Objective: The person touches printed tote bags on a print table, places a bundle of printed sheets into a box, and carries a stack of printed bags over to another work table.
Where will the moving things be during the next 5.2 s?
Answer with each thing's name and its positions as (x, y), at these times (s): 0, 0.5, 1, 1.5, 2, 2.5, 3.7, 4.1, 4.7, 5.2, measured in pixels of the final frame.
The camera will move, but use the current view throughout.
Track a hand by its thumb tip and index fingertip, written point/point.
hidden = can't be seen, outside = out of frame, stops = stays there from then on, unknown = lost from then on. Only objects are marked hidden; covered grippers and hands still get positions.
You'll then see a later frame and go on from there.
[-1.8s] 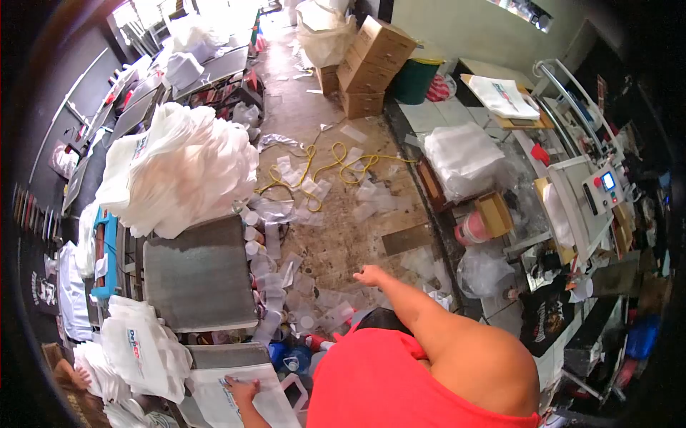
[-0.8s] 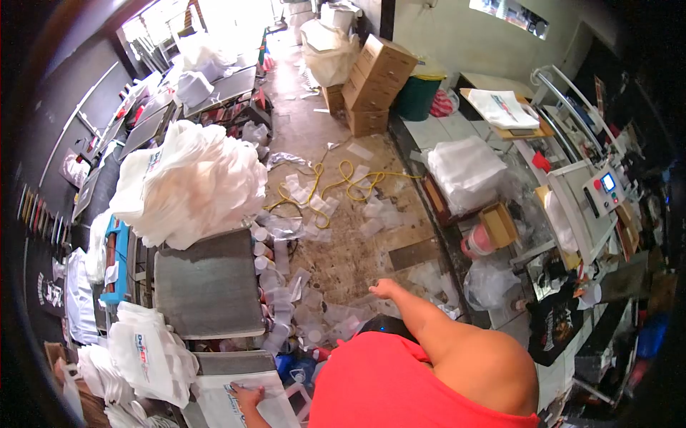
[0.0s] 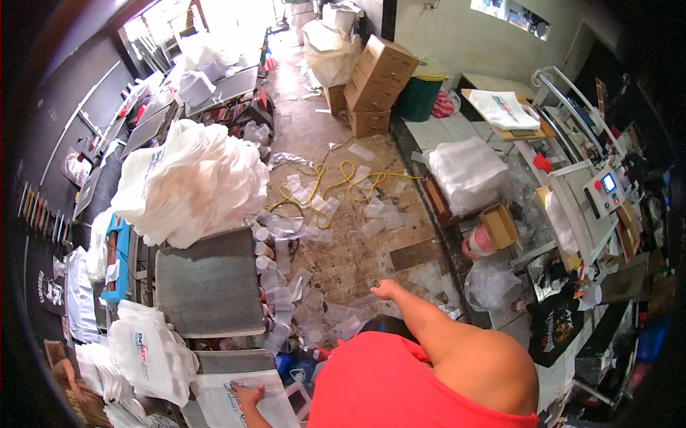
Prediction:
right hand: (371, 286)/(379, 288) (370, 287)/(379, 286) (370, 287)/(379, 287) (370, 288)/(379, 287) (370, 288)/(380, 286) (369, 288)/(378, 287) (370, 285)/(379, 284) (351, 285)/(361, 290) (365, 298)/(363, 289) unknown

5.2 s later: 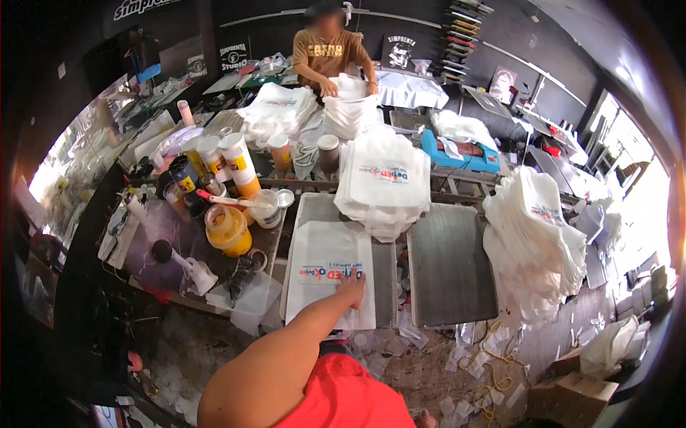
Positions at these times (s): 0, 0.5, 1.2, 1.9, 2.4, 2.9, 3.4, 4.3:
left hand: (357, 305)/(363, 270) (357, 305)/(363, 271) (357, 304)/(363, 271) (357, 269)/(355, 259) (331, 133)/(326, 127) (348, 281)/(348, 292) stops

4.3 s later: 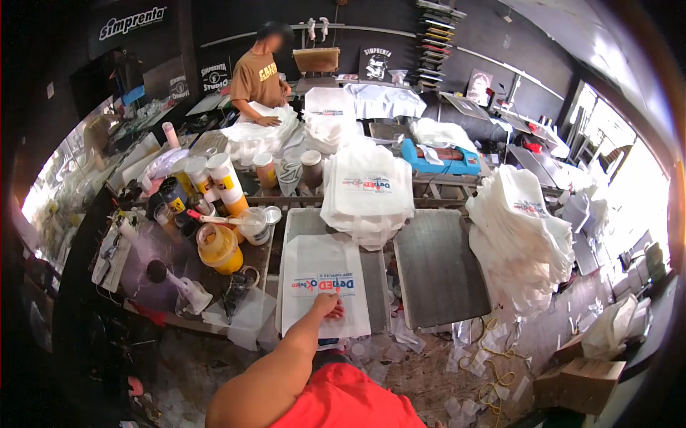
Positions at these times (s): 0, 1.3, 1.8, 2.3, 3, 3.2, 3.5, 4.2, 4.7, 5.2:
left hand: (337, 292)/(340, 300) (337, 293)/(340, 301) (336, 290)/(340, 301) (335, 290)/(339, 301) (333, 292)/(338, 302) (333, 293)/(338, 301) (332, 293)/(337, 302) (332, 266)/(333, 270) (319, 175)/(315, 169) (327, 240)/(317, 227)

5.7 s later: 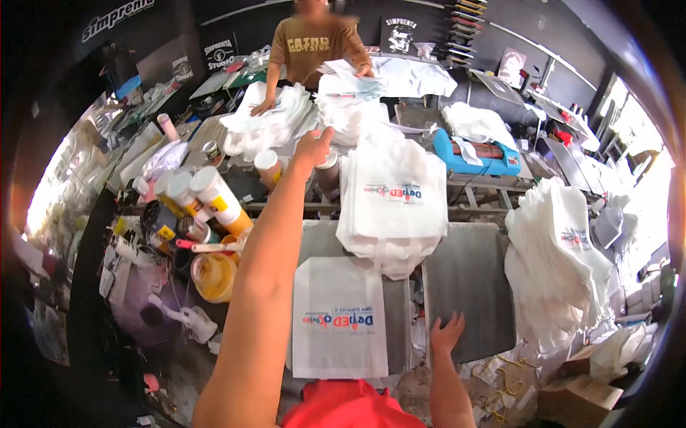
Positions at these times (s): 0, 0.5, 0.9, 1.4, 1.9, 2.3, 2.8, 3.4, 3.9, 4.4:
left hand: (331, 127)/(323, 132) (331, 99)/(326, 106) (368, 178)/(370, 180) (354, 307)/(355, 295) stops

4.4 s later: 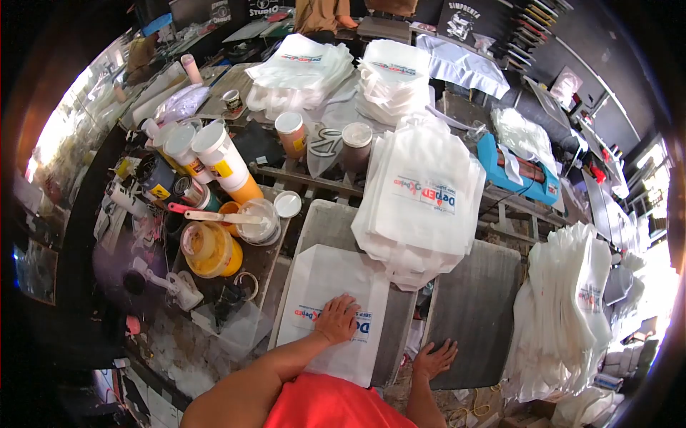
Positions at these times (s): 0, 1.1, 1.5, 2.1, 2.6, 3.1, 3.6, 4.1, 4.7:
bundle of printed logo transfer sheets: (361, 3) (361, 3) (361, 3) (361, 3) (361, 3) (452, 55) (454, 81) (454, 323) (437, 365)
right hand: (434, 342)/(451, 337) (434, 342)/(451, 337) (435, 343)/(451, 337) (435, 344)/(451, 339) (434, 344)/(451, 339) (435, 340)/(452, 336) (438, 343)/(453, 340) (464, 315)/(445, 302) (439, 371)/(447, 357)

